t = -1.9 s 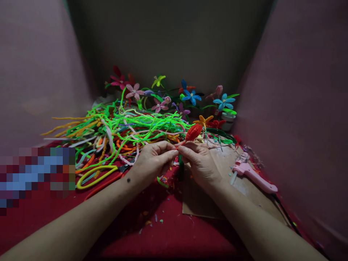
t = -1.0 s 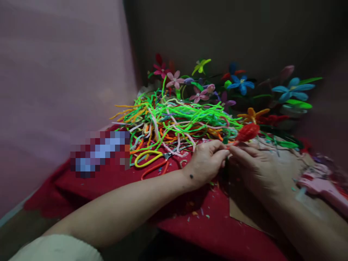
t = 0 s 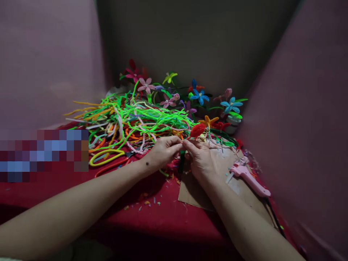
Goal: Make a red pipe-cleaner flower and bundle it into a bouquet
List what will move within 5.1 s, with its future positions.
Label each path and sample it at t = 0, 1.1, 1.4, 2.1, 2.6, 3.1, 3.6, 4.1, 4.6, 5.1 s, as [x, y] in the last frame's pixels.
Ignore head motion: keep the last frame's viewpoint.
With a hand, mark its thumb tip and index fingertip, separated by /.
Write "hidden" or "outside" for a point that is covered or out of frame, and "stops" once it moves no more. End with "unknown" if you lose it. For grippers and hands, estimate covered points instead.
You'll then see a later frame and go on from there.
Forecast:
red pipe-cleaner flower with wire stem: [197, 131] [193, 125] [195, 127] [193, 134] [193, 130] [199, 134] [194, 127] [197, 131] [198, 136] [196, 130]
left hand: [185, 145]/[181, 152] [182, 144]/[181, 152] [183, 146]/[182, 155] [176, 149]/[177, 153] [181, 145]/[180, 152] [181, 150]/[183, 153] [182, 146]/[179, 151] [183, 148]/[183, 155] [178, 150]/[179, 154] [181, 145]/[180, 151]
right hand: [185, 141]/[184, 143] [181, 143]/[181, 141] [183, 143]/[182, 141] [178, 145]/[179, 148] [181, 145]/[178, 140] [181, 146]/[185, 145] [181, 145]/[181, 142] [182, 148]/[182, 143] [181, 146]/[184, 144] [182, 145]/[183, 143]

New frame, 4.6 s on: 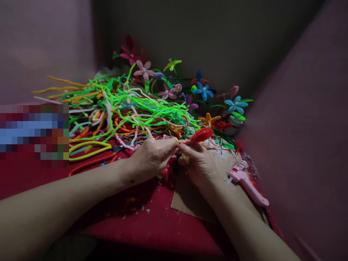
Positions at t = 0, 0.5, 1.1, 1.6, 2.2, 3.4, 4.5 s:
red pipe-cleaner flower with wire stem: [201, 136] [200, 129] [205, 131] [202, 132] [199, 126] [202, 130] [198, 130]
left hand: [177, 150]/[176, 155] [181, 145]/[179, 152] [183, 147]/[187, 152] [177, 148]/[174, 154] [181, 146]/[177, 152] [182, 146]/[180, 156] [180, 144]/[176, 155]

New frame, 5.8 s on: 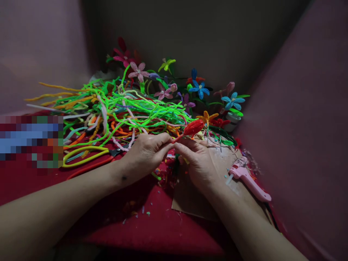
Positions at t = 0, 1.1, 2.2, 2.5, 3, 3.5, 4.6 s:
left hand: [173, 145]/[172, 150] [177, 146]/[175, 153] [176, 144]/[170, 153] [179, 148]/[178, 155] [171, 150]/[171, 154] [179, 147]/[175, 155] [170, 151]/[170, 156]
right hand: [175, 145]/[174, 142] [179, 143]/[178, 140] [178, 144]/[179, 141] [180, 145]/[182, 143] [178, 145]/[180, 143] [179, 144]/[178, 141] [178, 145]/[180, 144]

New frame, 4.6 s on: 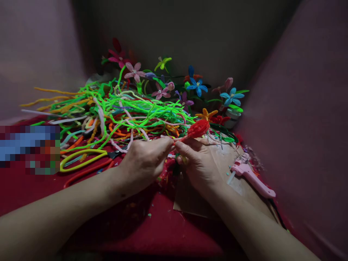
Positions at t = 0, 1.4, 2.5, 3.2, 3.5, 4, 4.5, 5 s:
red pipe-cleaner flower with wire stem: [197, 130] [198, 123] [198, 121] [199, 127] [199, 131] [198, 124] [199, 129] [198, 121]
left hand: [169, 151]/[170, 155] [173, 146]/[169, 154] [175, 144]/[175, 150] [177, 149]/[173, 153] [165, 151]/[170, 152] [176, 150]/[177, 161] [171, 153]/[173, 156] [176, 147]/[176, 158]

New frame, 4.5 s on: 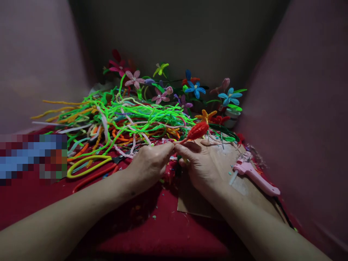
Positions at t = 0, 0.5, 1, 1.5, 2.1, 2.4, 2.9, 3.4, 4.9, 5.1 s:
red pipe-cleaner flower with wire stem: [197, 130] [195, 123] [196, 129] [195, 124] [185, 131] [183, 127] [178, 132] [176, 133] [171, 136] [171, 137]
left hand: [172, 155]/[174, 158] [176, 148]/[176, 159] [174, 155]/[174, 153] [177, 146]/[175, 156] [176, 148]/[172, 150] [180, 147]/[175, 152] [178, 151]/[171, 158] [177, 153]/[171, 158] [176, 153]/[166, 160] [177, 155]/[168, 163]
right hand: [177, 146]/[182, 147] [179, 145]/[179, 145] [178, 144]/[179, 145] [178, 143]/[174, 145] [167, 155]/[166, 154] [169, 155]/[165, 151] [167, 163]/[165, 164] [169, 163]/[175, 175] [168, 164]/[169, 175] [169, 170]/[170, 177]

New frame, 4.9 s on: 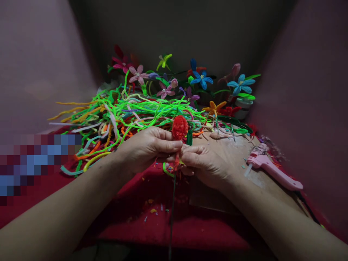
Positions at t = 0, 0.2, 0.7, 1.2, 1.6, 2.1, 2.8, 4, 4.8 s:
red pipe-cleaner flower with wire stem: [180, 129] [180, 130] [179, 129] [183, 121] [182, 124] [182, 129] [174, 121] [175, 121] [181, 117]
left hand: [186, 146]/[176, 154] [188, 148]/[179, 156] [187, 148]/[180, 155] [187, 144]/[182, 146] [187, 144]/[179, 151] [185, 150]/[177, 157] [187, 142]/[179, 147] [185, 142]/[175, 152] [185, 141]/[181, 146]
right hand: [179, 158]/[180, 169] [180, 163]/[182, 171] [180, 162]/[177, 167] [182, 151]/[179, 157] [177, 155]/[183, 164] [180, 162]/[175, 168] [179, 153]/[179, 156] [182, 151]/[171, 160] [180, 150]/[175, 159]

